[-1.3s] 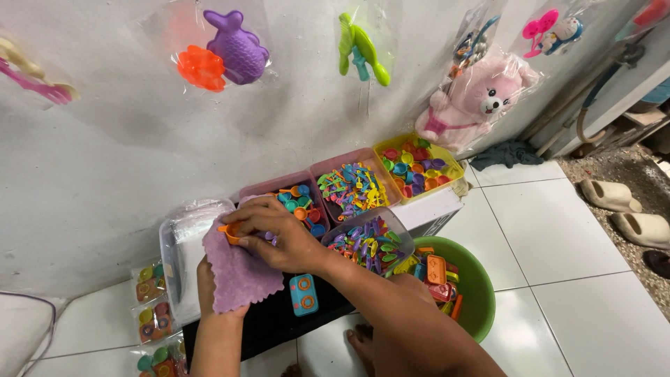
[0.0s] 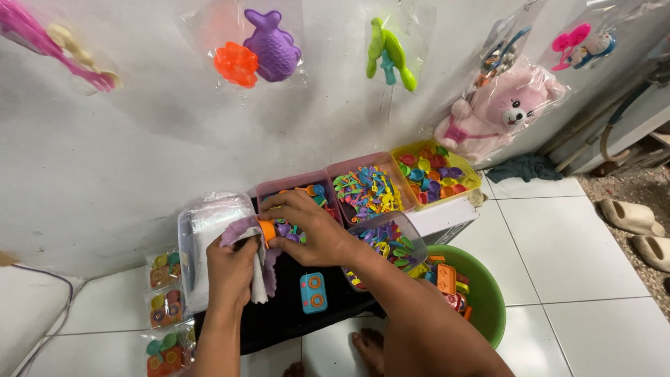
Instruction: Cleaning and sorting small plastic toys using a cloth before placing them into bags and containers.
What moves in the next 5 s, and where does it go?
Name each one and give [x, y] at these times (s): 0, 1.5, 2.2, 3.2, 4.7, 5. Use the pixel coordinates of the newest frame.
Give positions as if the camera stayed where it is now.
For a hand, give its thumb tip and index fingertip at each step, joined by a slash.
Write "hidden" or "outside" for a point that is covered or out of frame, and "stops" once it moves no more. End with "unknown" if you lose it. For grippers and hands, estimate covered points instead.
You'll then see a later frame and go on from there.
purple and grey cloth: [254, 254] [269, 255] [263, 246] [277, 252] stops
left hand: [261, 236]/[263, 236] [266, 238]/[267, 232] [261, 232]/[258, 224] [263, 238]/[264, 232] [271, 245]/[267, 228] [270, 244]/[270, 226]
right hand: [268, 241]/[262, 219] [264, 238]/[268, 228] [266, 224]/[277, 236] [265, 222]/[278, 241] [267, 223]/[283, 239] [270, 227]/[283, 238]

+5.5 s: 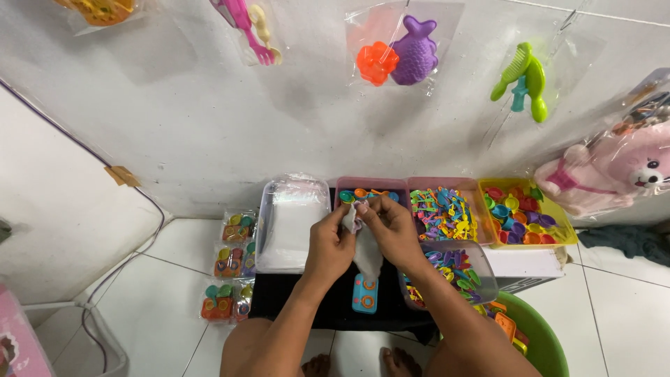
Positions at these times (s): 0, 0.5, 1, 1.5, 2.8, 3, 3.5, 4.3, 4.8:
purple and grey cloth: [364, 241] [365, 241] [357, 231] [355, 219] [354, 254] [360, 255] [357, 259] [348, 236] [349, 232]
small orange toy pot: hidden hidden [353, 205] [361, 200] hidden hidden [363, 231] [346, 217] [345, 219]
left hand: [353, 226]/[360, 209] [355, 224]/[363, 209] [347, 211]/[350, 209] [351, 211]/[349, 209] [354, 209]/[360, 212] [356, 213]/[361, 219] [355, 213]/[361, 224] [339, 200]/[340, 214] [339, 203]/[346, 208]
right hand: [360, 209]/[368, 224] [362, 204]/[370, 222] [360, 211]/[365, 210] [367, 204]/[370, 210] [361, 220]/[362, 221] [364, 217]/[364, 218] [360, 221]/[361, 222] [346, 226]/[344, 226] [350, 226]/[346, 226]

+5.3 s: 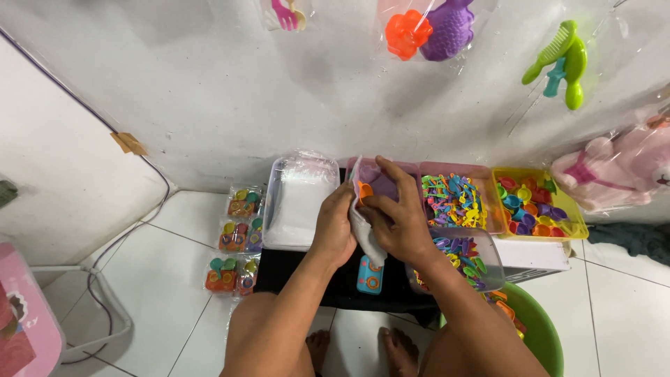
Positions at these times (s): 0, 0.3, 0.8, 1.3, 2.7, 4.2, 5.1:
purple and grey cloth: [363, 212] [361, 214] [355, 212] [340, 192] [323, 173] [358, 187] [373, 215]
small orange toy pot: [364, 192] [360, 199] [353, 204] [354, 201] [353, 255] stops
yellow toy utensil set: hidden hidden hidden hidden hidden [425, 179] [388, 214]
left hand: [357, 181]/[364, 191] [352, 182]/[357, 195] [347, 181]/[349, 187] [313, 168]/[329, 162] [292, 170]/[304, 154] [318, 184]/[335, 174] [370, 193]/[373, 201]
right hand: [362, 203]/[362, 203] [358, 210]/[355, 211] [353, 214]/[349, 215] [349, 211]/[351, 209] [474, 207]/[477, 206] [442, 167]/[449, 162] [392, 193]/[392, 183]

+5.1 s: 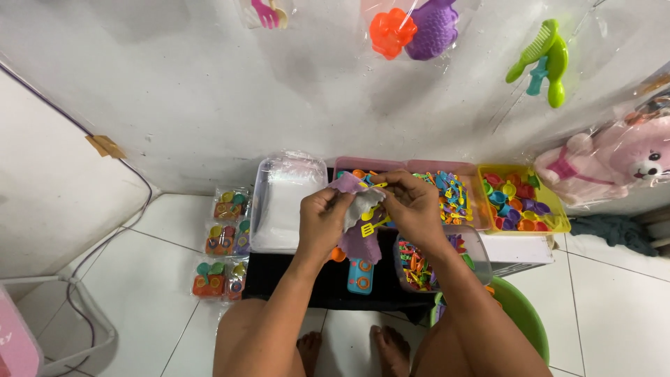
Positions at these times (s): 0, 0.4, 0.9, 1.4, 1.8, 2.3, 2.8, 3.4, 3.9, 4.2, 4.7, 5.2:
purple and grey cloth: [358, 215] [357, 213] [346, 210] [351, 206] [346, 207] [354, 215] [352, 209] [358, 213] [350, 208] [345, 210] [349, 214] [351, 222]
yellow toy utensil set: [373, 213] [374, 213] [364, 200] [369, 193] [376, 199] [369, 193] [372, 188] [371, 186] [369, 182] [369, 188] stops
left hand: [354, 192]/[357, 200] [357, 192]/[355, 204] [334, 178]/[344, 194] [321, 170]/[354, 177] [323, 178]/[338, 181] [352, 193]/[357, 196] [329, 185]/[334, 194] [337, 189]/[340, 194] [332, 194]/[328, 194] [349, 199]/[345, 194] [351, 201]/[348, 199] [362, 202]/[360, 199]
right hand: [376, 192]/[376, 182] [376, 195]/[377, 180] [376, 196]/[377, 177] [382, 192]/[384, 172] [388, 196]/[388, 178] [384, 192]/[386, 169] [384, 188]/[388, 162] [377, 193]/[381, 177] [378, 190]/[383, 167] [372, 198]/[371, 171] [371, 200]/[362, 178] [371, 200]/[361, 186]

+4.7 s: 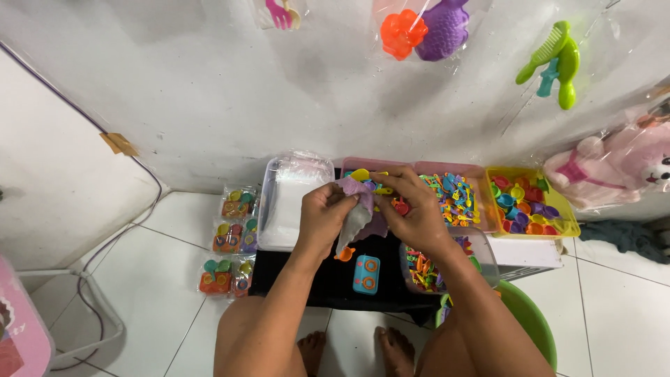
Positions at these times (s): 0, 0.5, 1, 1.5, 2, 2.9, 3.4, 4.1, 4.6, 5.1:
purple and grey cloth: [356, 212] [358, 220] [357, 224] [360, 216] [363, 215] [358, 207] [352, 194] [366, 208] [360, 210] [351, 198]
yellow toy utensil set: [375, 187] [373, 187] [369, 186] [377, 186] [377, 189] [378, 179] [393, 165] [378, 173] [378, 174] [374, 177]
left hand: [358, 199]/[355, 197] [369, 200]/[367, 197] [373, 197]/[367, 194] [370, 197]/[364, 196] [365, 196]/[366, 199] [323, 170]/[352, 176] [316, 178]/[336, 178] [364, 191]/[362, 195] [363, 195]/[358, 198] [356, 187]/[348, 184]
right hand: [378, 198]/[370, 176] [378, 198]/[369, 183] [378, 192]/[369, 181] [386, 189]/[387, 177] [386, 193]/[383, 179] [385, 189]/[390, 161] [395, 184]/[412, 149] [382, 190]/[393, 155] [381, 191]/[392, 157] [374, 195]/[383, 162]

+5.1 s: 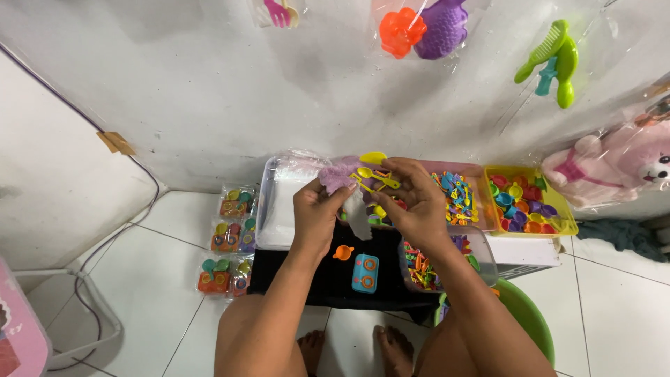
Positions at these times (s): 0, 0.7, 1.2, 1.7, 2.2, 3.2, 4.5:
purple and grey cloth: [351, 196] [359, 194] [342, 184] [369, 208] [366, 205] [369, 209] [370, 216]
yellow toy utensil set: [374, 175] [380, 205] [392, 190] [388, 179] [389, 181] [392, 190] [384, 182]
left hand: [355, 185]/[348, 182] [357, 190]/[364, 194] [312, 173]/[327, 162] [371, 200]/[363, 183] [366, 193]/[358, 181] [363, 194]/[366, 187] [377, 197]/[363, 198]
right hand: [374, 193]/[383, 160] [376, 199]/[384, 177] [397, 178]/[403, 168] [384, 181]/[391, 173] [387, 180]/[395, 175] [399, 175]/[407, 168] [384, 185]/[392, 174]

